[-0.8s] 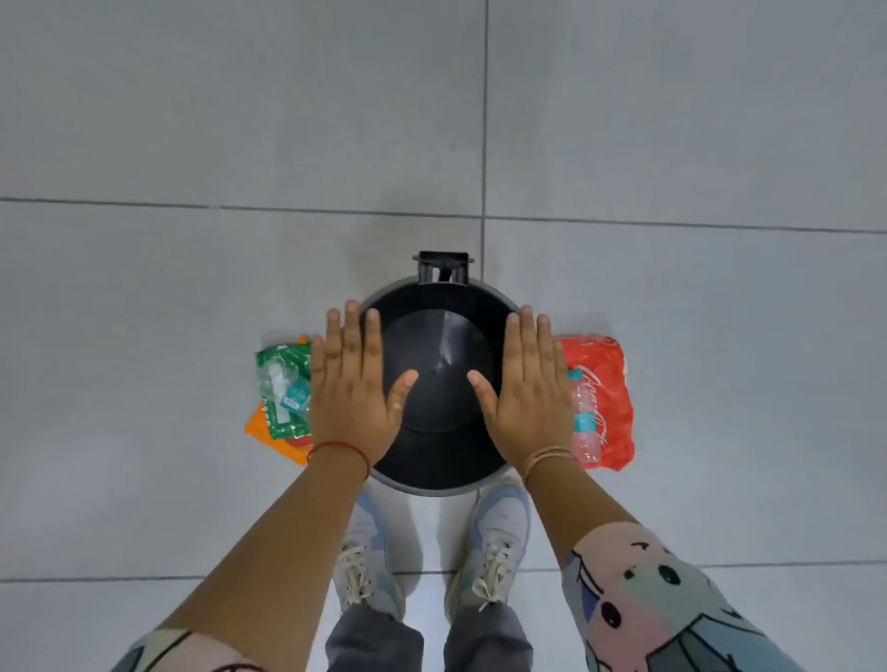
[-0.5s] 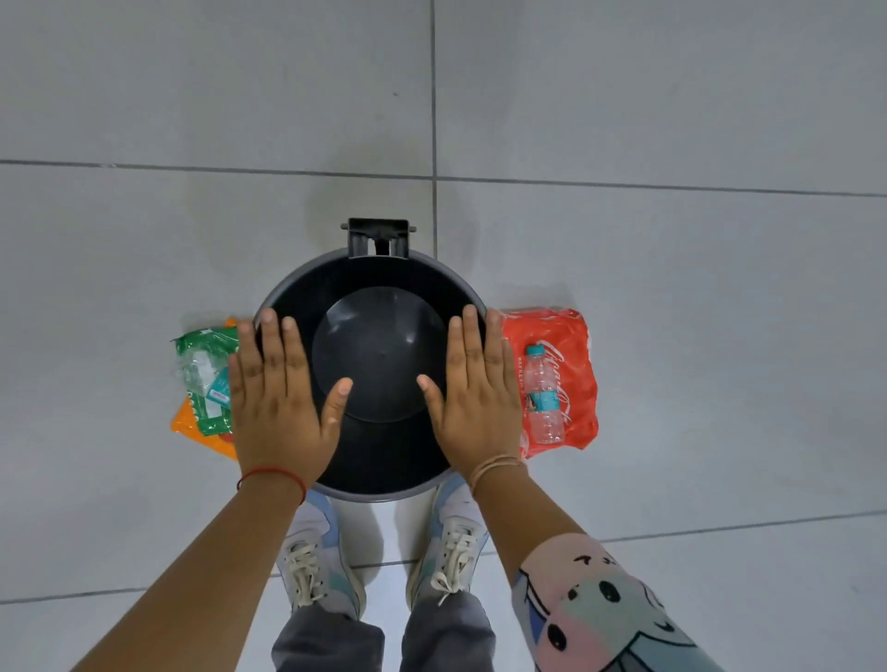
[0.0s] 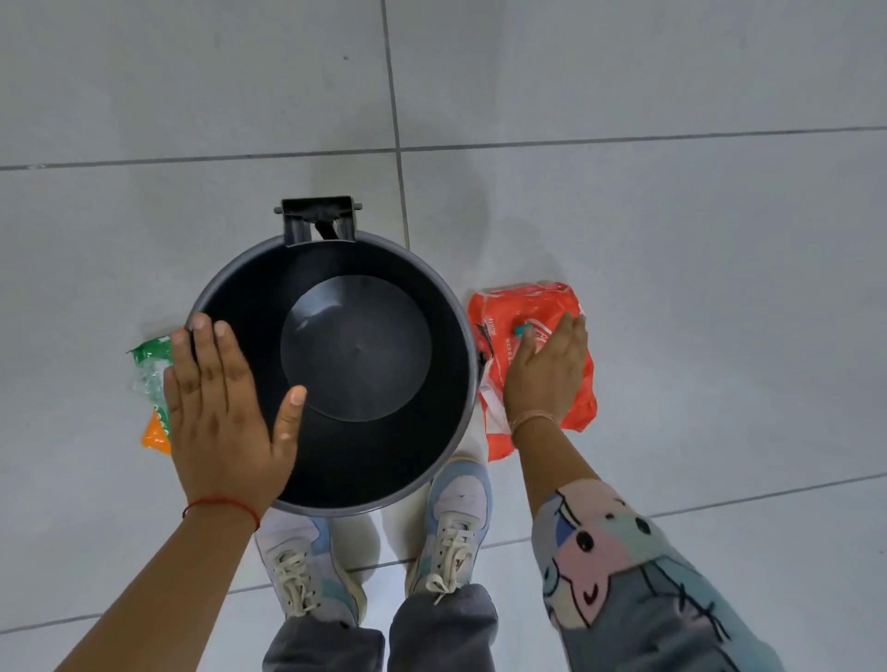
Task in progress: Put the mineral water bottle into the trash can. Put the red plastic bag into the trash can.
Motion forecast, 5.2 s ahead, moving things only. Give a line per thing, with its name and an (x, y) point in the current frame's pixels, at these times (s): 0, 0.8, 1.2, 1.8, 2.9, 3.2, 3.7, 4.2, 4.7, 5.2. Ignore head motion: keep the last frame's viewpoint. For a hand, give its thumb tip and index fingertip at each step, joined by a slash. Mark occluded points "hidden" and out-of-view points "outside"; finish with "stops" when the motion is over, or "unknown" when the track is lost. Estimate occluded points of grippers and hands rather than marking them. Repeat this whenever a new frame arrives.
small clear water bottle with teal cap: (528, 337) (563, 347) (350, 338) (363, 385) (363, 385) hidden hidden hidden hidden hidden
red Coca-Cola plastic bag: (527, 363) (527, 363) (527, 363) (524, 366) (524, 306) (383, 348) (371, 343) (341, 369) stops
small clear water bottle with teal cap: (158, 381) (158, 381) (158, 381) (158, 381) (158, 381) (158, 381) (158, 381) (158, 381) (158, 381) (193, 384)
left hand: (301, 373)/(222, 323) (307, 380)/(228, 329) (314, 380)/(236, 330) (315, 374)/(226, 329) (273, 379)/(224, 330) (246, 391)/(207, 336) (254, 387)/(211, 333) (276, 386)/(218, 333) (128, 399)/(86, 352) (221, 403)/(228, 362)
right hand: (533, 327)/(576, 311) (549, 346)/(596, 321) (363, 365)/(370, 328) (550, 336)/(570, 329) (462, 452)/(458, 393) (332, 412)/(335, 359) (327, 406)/(342, 338) (352, 355)/(364, 297) (413, 334)/(458, 282) (418, 335)/(463, 284)

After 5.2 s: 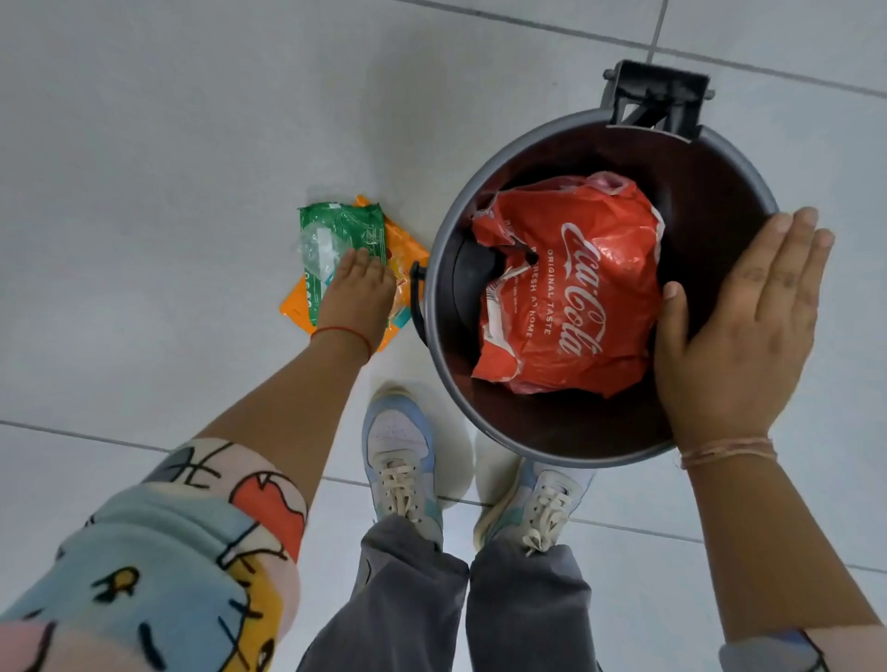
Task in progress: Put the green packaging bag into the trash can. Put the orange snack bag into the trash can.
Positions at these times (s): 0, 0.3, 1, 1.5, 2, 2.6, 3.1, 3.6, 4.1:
small clear water bottle with teal cap: (346, 263) (339, 250) (552, 253) (544, 282) (544, 282) (544, 282) hidden hidden hidden
green packaging bag: (341, 249) (341, 249) (341, 249) (341, 249) (344, 268) (293, 243) (547, 271) (546, 280) (546, 280)
orange snack bag: (388, 270) (388, 270) (388, 270) (388, 270) (388, 270) (388, 270) (388, 270) (388, 270) (365, 282)
left hand: (373, 291)/(389, 250) (363, 269)/(302, 225) (581, 266)/(548, 223) (319, 208)/(243, 187) (345, 291)/(292, 267) (288, 298)/(275, 270) (548, 323)/(525, 262) (327, 254)/(288, 212) (356, 298)/(313, 265)
right hand: (689, 274)/(796, 224) (694, 274)/(793, 220) (709, 282)/(782, 221) (701, 279)/(783, 221) (697, 276)/(786, 219) (714, 275)/(794, 222) (732, 277)/(780, 222) (731, 275)/(782, 223) (722, 275)/(794, 223)

